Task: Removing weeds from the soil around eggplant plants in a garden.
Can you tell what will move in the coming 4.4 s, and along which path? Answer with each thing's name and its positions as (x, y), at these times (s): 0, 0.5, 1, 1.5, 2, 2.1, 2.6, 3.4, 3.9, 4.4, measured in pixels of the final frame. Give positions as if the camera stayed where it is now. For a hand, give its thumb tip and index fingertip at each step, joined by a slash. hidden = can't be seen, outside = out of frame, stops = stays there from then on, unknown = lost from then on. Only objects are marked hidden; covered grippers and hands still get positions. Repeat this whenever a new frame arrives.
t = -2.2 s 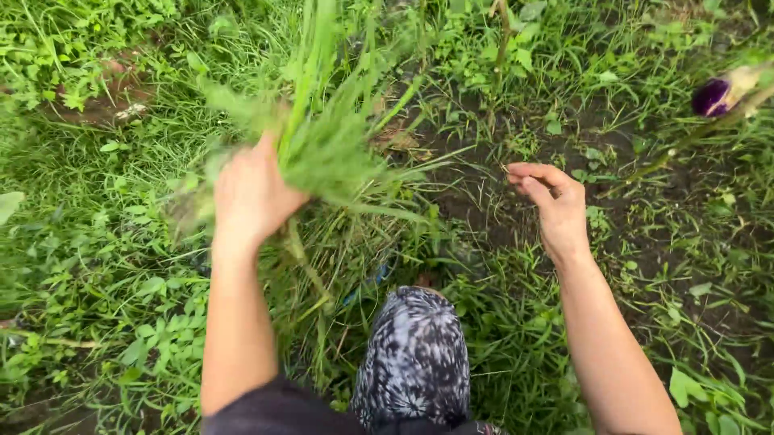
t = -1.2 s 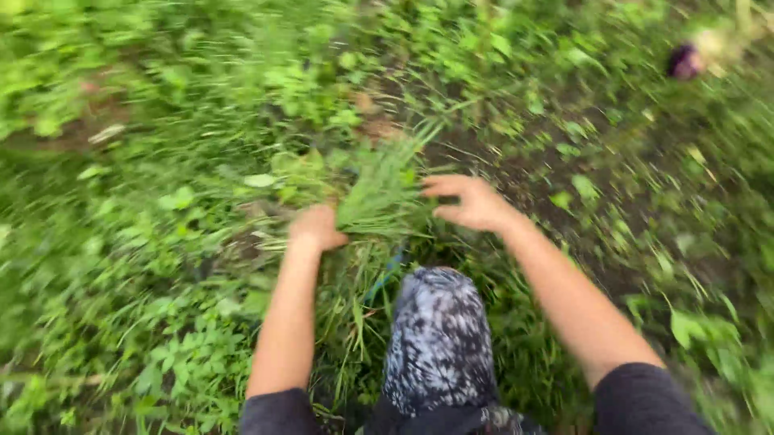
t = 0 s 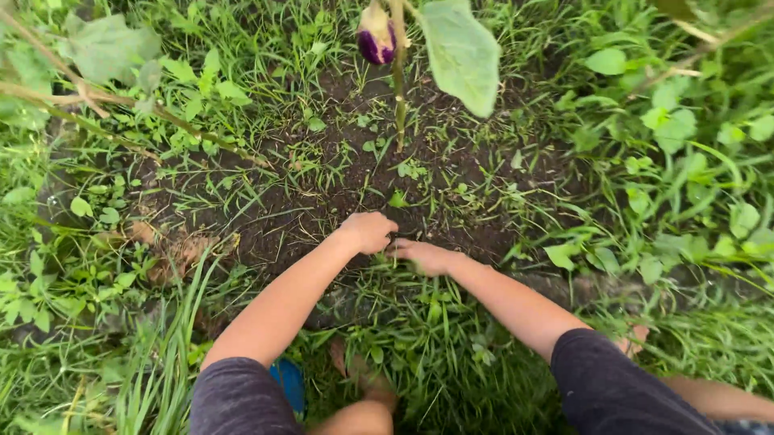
bunch of small leafy weeds: hidden (389, 272) (447, 206) (439, 279) (426, 260) (437, 245) (511, 191) (403, 183) (406, 172) (404, 165)
left hand: (382, 243)/(394, 232) (372, 213)/(378, 199) (402, 269)/(413, 245) (430, 277)/(432, 268) (419, 241)/(426, 234) (412, 237)/(419, 231) (370, 209)/(375, 203) (382, 202)/(378, 196) (400, 185)/(399, 175) (400, 182)/(399, 180)
right hand: (411, 268)/(386, 258) (401, 277)/(393, 276) (443, 223)/(437, 221) (434, 289)/(430, 275) (434, 269)/(434, 267) (439, 260)/(438, 260) (513, 206)/(503, 198) (427, 187)/(416, 181) (426, 186)/(424, 178) (417, 181)/(414, 172)

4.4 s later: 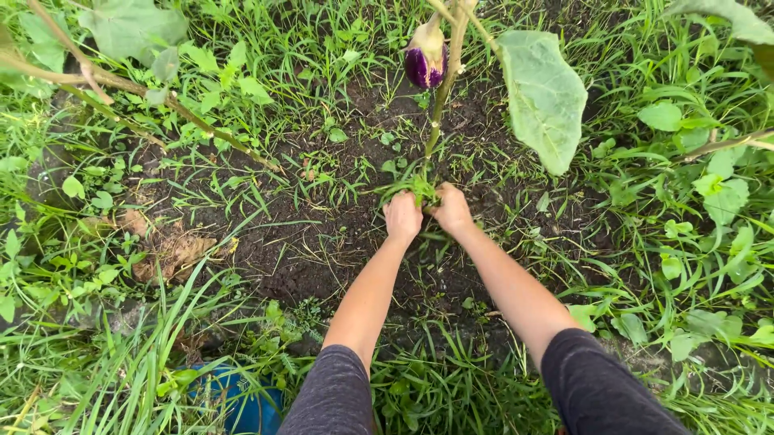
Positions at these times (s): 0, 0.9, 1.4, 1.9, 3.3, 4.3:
bunch of small leafy weeds: (422, 191) (433, 168) (434, 160) (477, 152) (445, 129) (436, 157)
left hand: (414, 207)/(414, 204) (395, 174)/(393, 159) (388, 176)/(389, 170) (393, 182)/(395, 173) (386, 155)/(393, 122) (391, 169)/(392, 160)
right hand: (432, 210)/(430, 199) (438, 180)/(435, 168) (437, 176)/(437, 166) (470, 166)/(472, 155) (457, 150)/(457, 139) (456, 155)/(459, 148)

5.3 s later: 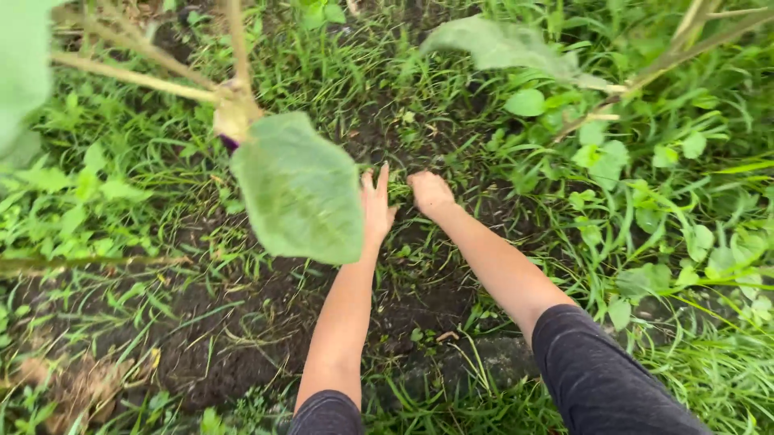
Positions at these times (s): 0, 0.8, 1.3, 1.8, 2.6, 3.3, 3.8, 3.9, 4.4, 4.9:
bunch of small leafy weeds: (400, 191) (412, 242) (357, 289) (354, 291) (371, 294) (386, 284) (365, 284) (367, 285) (376, 283) (331, 287)
left hand: (393, 206)/(383, 166) (406, 245)/(402, 227) (346, 278)/(343, 274) (348, 280)/(353, 281) (371, 282)/(373, 280) (379, 269)/(379, 269) (361, 265)/(359, 264) (365, 266)/(361, 265) (381, 269)/(380, 265) (331, 273)/(328, 271)
right hand: (422, 187)/(415, 181) (430, 246)/(416, 237) (390, 295)/(379, 274) (393, 276)/(376, 254) (397, 267)/(396, 265) (424, 257)/(417, 233) (434, 240)/(432, 231) (417, 264)/(412, 239) (405, 250)/(404, 248) (399, 253)/(395, 245)

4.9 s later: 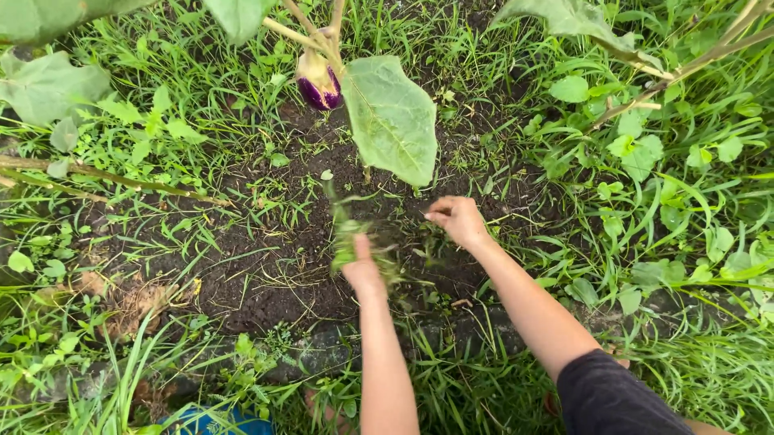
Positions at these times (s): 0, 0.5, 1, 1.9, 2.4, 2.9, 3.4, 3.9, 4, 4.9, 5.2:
bunch of small leafy weeds: (359, 248) (340, 252) (353, 256) (290, 224) (261, 194) (277, 188) (273, 220) outside outside hidden hidden
left hand: (361, 234)/(357, 233) (339, 239)/(337, 236) (354, 241)/(354, 239) (300, 220)/(296, 216) (258, 195)/(244, 192) (274, 203)/(273, 192) (261, 244)/(261, 226) outside outside outside (47, 341)/(27, 335)
right hand: (426, 223)/(423, 216) (403, 239)/(412, 226) (409, 236)/(410, 230) (345, 237)/(336, 224) (373, 267)/(366, 263) (375, 288)/(367, 282) (348, 340)/(347, 313) (347, 341)/(347, 313) (347, 345)/(344, 312) (236, 281)/(225, 265) (181, 297)/(164, 293)

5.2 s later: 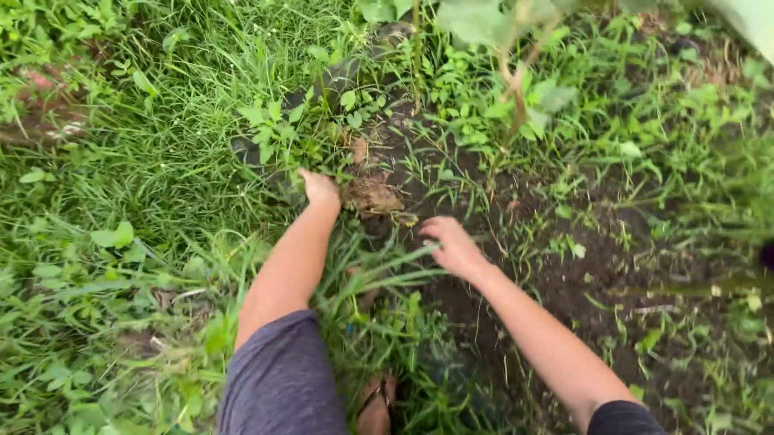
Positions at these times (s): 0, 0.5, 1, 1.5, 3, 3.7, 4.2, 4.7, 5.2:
bunch of grass and broadleaf weeds: (276, 130) (268, 132) (257, 143) (276, 145) (351, 75) (351, 65) (364, 71) (298, 120) (306, 115)
left hand: (339, 189)/(333, 177) (330, 179)/(330, 178) (288, 168)/(281, 148) (290, 181)/(287, 184) (356, 98)/(351, 102) (359, 88)/(346, 75) (364, 92)/(365, 86) (327, 119)/(319, 114) (333, 126)/(323, 118)
right hand: (430, 242)/(424, 230) (372, 210)/(368, 199) (384, 193)/(381, 181) (425, 145)/(445, 102) (398, 184)/(414, 149) (390, 212)/(412, 167) (391, 215)/(414, 167) stops

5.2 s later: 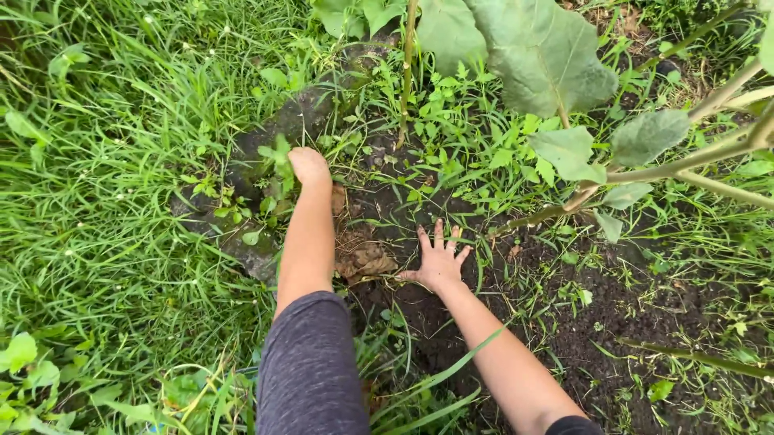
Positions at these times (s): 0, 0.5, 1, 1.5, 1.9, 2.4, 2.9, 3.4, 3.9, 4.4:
bunch of grass and broadleaf weeds: (284, 167) (309, 167) (276, 199) (422, 265) (462, 277) (387, 355) (261, 378) outside outside outside
dried brown leaf: (362, 255) (362, 255) (362, 255) (362, 255) (362, 255) (362, 255) (362, 255) (362, 255) (348, 244) (210, 366)
left hand: (315, 170)/(303, 162) (318, 178)/(310, 168) (280, 206)/(274, 207) (386, 259)/(379, 255) (406, 261)/(394, 255) (321, 323)/(313, 306) (280, 348)/(257, 338) outside/(225, 423) outside outside
right hand: (398, 281)/(420, 226) (398, 285)/(423, 226) (401, 285)/(428, 227) (418, 274)/(432, 233) (437, 260)/(445, 238) (380, 260)/(373, 248) (327, 268)/(313, 256) outside/(236, 409) (364, 270)/(349, 241) (241, 371)/(216, 364)

